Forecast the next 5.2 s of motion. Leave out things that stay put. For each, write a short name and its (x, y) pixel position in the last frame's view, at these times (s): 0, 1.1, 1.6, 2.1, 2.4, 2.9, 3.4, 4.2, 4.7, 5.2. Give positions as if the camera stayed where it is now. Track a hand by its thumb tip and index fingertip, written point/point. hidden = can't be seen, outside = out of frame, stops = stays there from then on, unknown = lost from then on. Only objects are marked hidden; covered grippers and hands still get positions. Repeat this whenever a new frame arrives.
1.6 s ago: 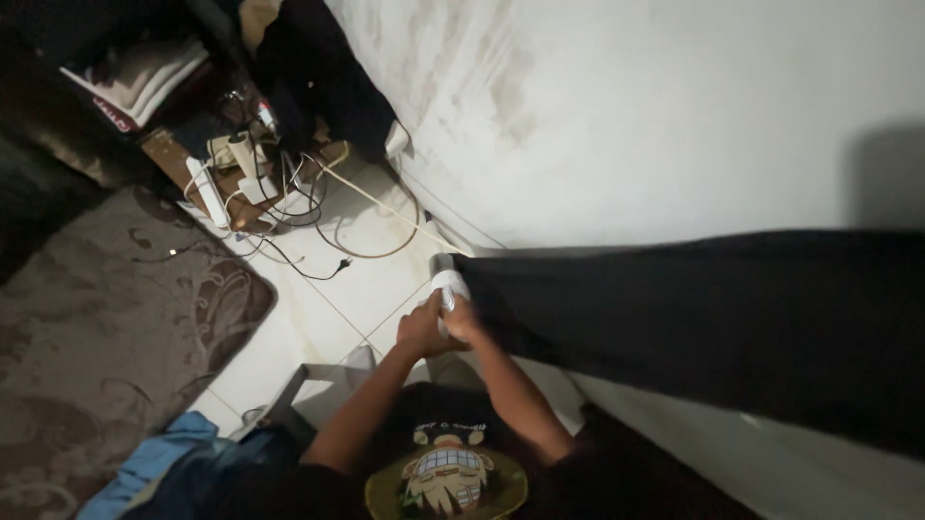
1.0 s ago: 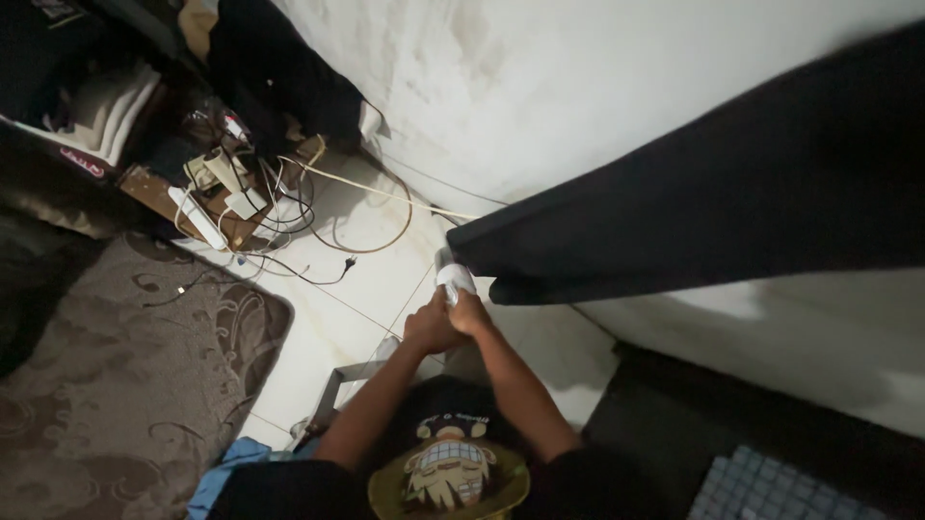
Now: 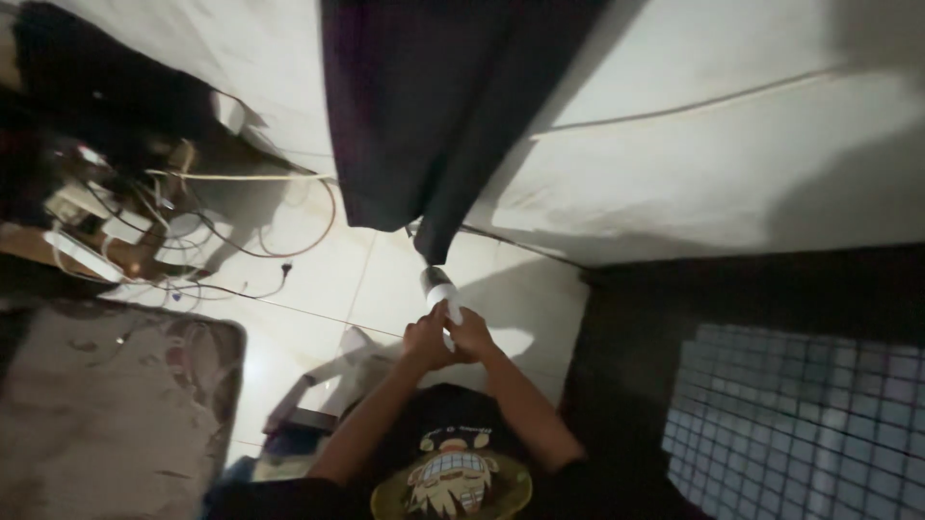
white stick vacuum cleaner: (441, 292) (518, 287) (516, 264) (550, 252) (533, 251) (475, 292) (428, 328) (417, 337) stops
left hand: (465, 359)/(441, 298) (542, 355)/(517, 294) (531, 331)/(518, 268) (550, 319)/(547, 256) (542, 317)/(530, 259) (509, 354)/(471, 300) (480, 380)/(430, 336) (476, 376)/(420, 346) (481, 372)/(422, 344) (488, 368)/(427, 343)
right hand: (443, 317)/(455, 313) (517, 306)/(524, 311) (513, 284)/(520, 287) (539, 262)/(547, 266) (526, 268)/(530, 276) (473, 314)/(484, 317) (440, 347)/(448, 349) (439, 358)/(447, 352) stops

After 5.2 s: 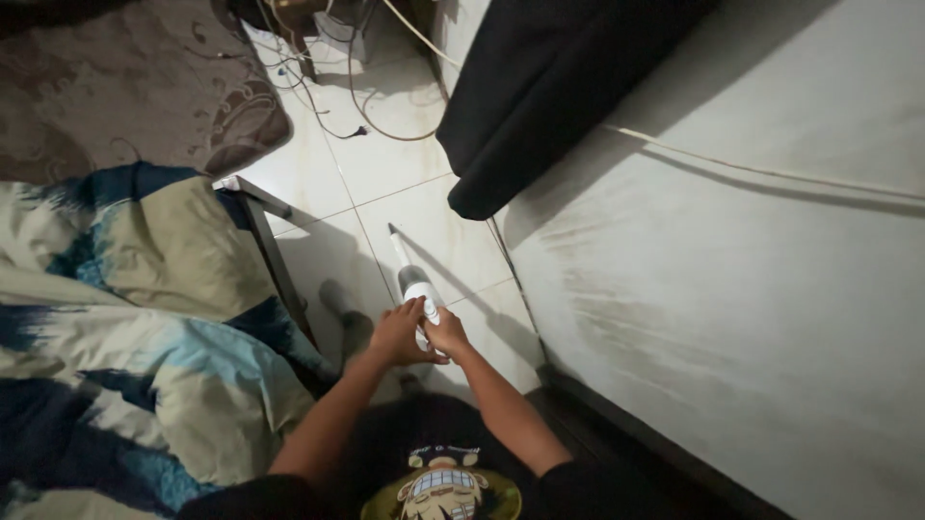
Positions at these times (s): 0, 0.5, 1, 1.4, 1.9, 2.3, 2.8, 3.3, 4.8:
white stick vacuum cleaner: (419, 290) (418, 287) (402, 266) (405, 259) (402, 247) (406, 234) (424, 207) (416, 197) (425, 185)
left hand: (444, 365)/(421, 296) (444, 362)/(418, 295) (436, 339)/(399, 279) (438, 330)/(403, 270) (442, 315)/(404, 256) (429, 306)/(409, 241) (414, 278)/(420, 219) (411, 267)/(418, 208) (410, 252)/(426, 191)
right hand: (419, 317)/(424, 320) (417, 313)/(423, 320) (407, 293)/(411, 297) (412, 286)/(416, 291) (413, 274)/(417, 280) (411, 262)/(417, 268) (418, 223)/(417, 235) (414, 219)/(413, 228) (418, 210)/(416, 218)

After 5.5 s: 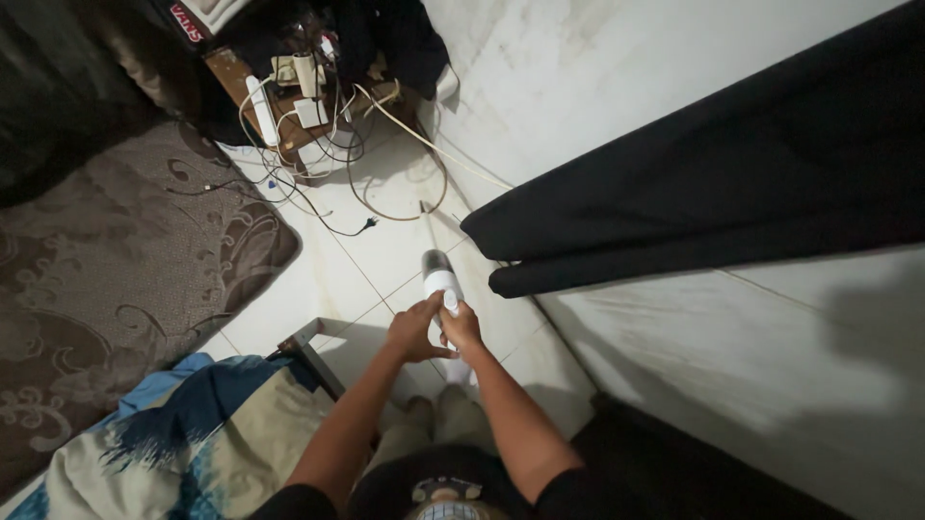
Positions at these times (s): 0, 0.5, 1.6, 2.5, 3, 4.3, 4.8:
white stick vacuum cleaner: (439, 277) (444, 265) (444, 190) (384, 154) (382, 163) (219, 121) (207, 111)
left hand: (453, 358)/(440, 290) (454, 331)/(445, 275) (471, 258)/(441, 198) (435, 206)/(384, 161) (435, 214)/(386, 163) (279, 173)/(226, 125) (266, 162)/(212, 115)
right hand: (439, 305)/(441, 314) (444, 292)/(449, 296) (447, 216)/(449, 226) (400, 180)/(405, 184) (406, 191)/(410, 197) (242, 148)/(253, 153) (237, 140)/(249, 146)

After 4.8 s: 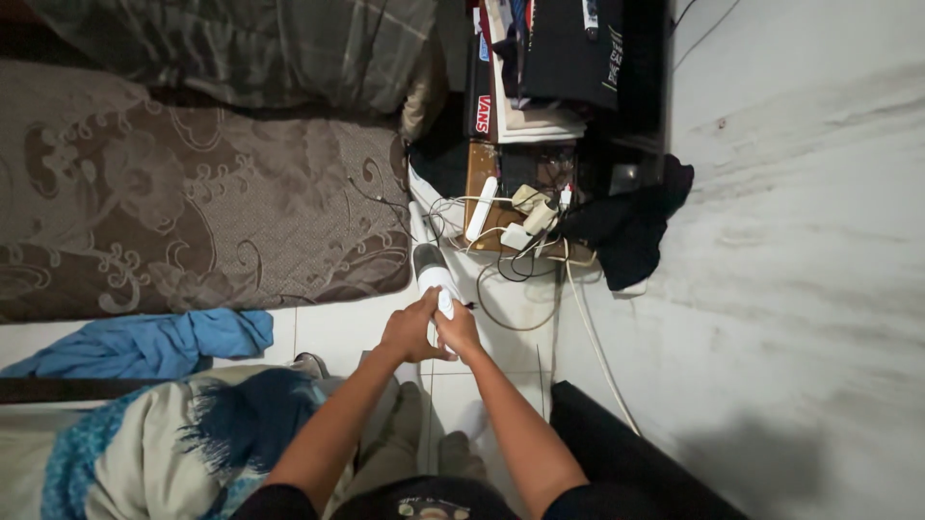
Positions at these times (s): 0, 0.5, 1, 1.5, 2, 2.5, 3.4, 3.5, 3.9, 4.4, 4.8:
white stick vacuum cleaner: (434, 276) (443, 281) (442, 275) (440, 299) (446, 323) (456, 335) (455, 313) (451, 310) (454, 328) (459, 333) (458, 320)
left hand: (450, 361)/(437, 286) (447, 363)/(444, 290) (439, 356)/(438, 281) (458, 384)/(439, 310) (468, 407)/(447, 335) (469, 424)/(452, 349) (463, 398)/(456, 322) (461, 398)/(454, 321) (458, 415)/(454, 338) (467, 422)/(468, 345) (459, 403)/(457, 328)
right hand: (435, 310)/(438, 314) (436, 312)/(443, 317) (430, 303)/(436, 306) (435, 331)/(439, 330) (443, 357)/(448, 362) (451, 370)/(454, 369) (450, 342)/(454, 352) (448, 341)/(452, 351) (447, 357)/(452, 366) (459, 366)/(460, 374) (448, 344)/(449, 353)

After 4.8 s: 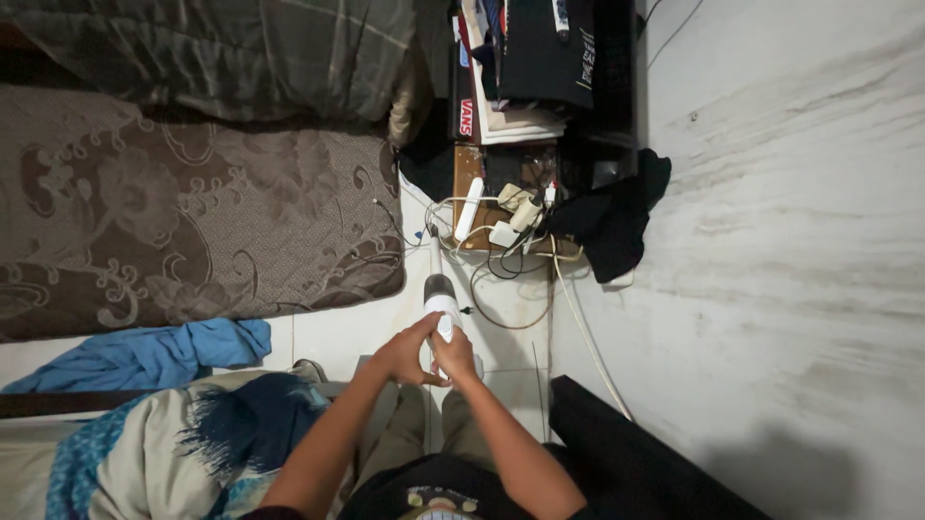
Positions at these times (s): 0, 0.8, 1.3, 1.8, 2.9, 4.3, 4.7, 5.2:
white stick vacuum cleaner: (441, 305) (420, 291) (423, 295) (425, 313) (463, 356) (467, 336) (465, 327) (459, 338)
left hand: (443, 385)/(439, 313) (398, 368)/(416, 295) (426, 379)/(422, 304) (439, 416)/(426, 326) outside/(490, 382) outside/(489, 375) (469, 506)/(474, 354) (470, 517)/(468, 364)
right hand: (432, 329)/(435, 338) (401, 312)/(410, 319) (410, 322)/(412, 328) (420, 354)/(421, 355) (491, 370)/(452, 386) (477, 355)/(450, 363) (458, 355)/(441, 356) (447, 379)/(434, 367)

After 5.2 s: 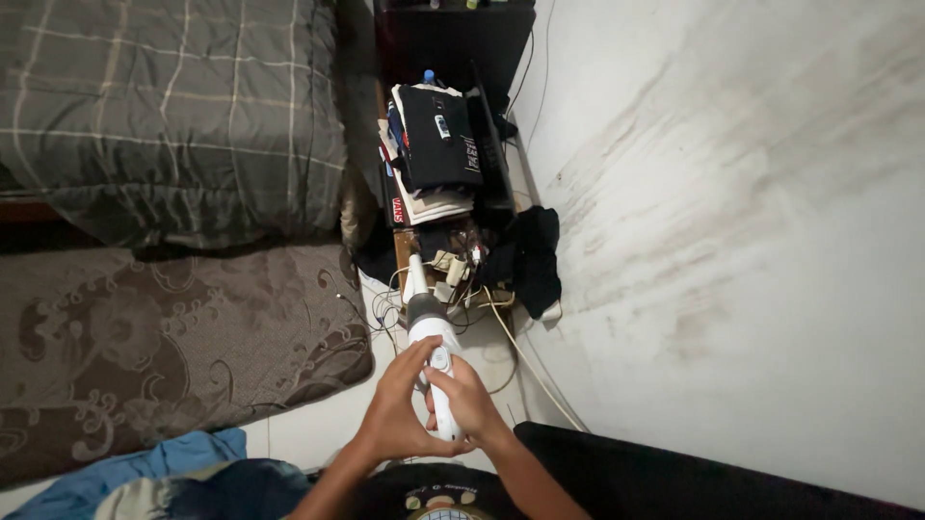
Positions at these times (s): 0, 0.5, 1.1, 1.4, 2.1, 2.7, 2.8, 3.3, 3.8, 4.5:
white stick vacuum cleaner: (429, 331) (440, 330) (506, 378) (549, 418) (623, 488) (581, 339) (581, 329) (580, 245) (573, 191) (567, 139)
left hand: (462, 443)/(435, 338) (457, 438)/(447, 335) outside/(523, 400) outside/(574, 443) outside/(643, 502) (585, 447)/(596, 343) (582, 432)/(592, 332) (601, 336)/(587, 253) (596, 265)/(578, 191) (598, 200)/(568, 132)
right hand: (431, 367)/(422, 367) (429, 367)/(426, 360) (501, 496)/(497, 420) outside/(540, 452) outside/(616, 510) (558, 402)/(560, 358) (559, 389)/(564, 346) (577, 275)/(566, 265) (583, 206)/(567, 221) (563, 156)/(548, 166)

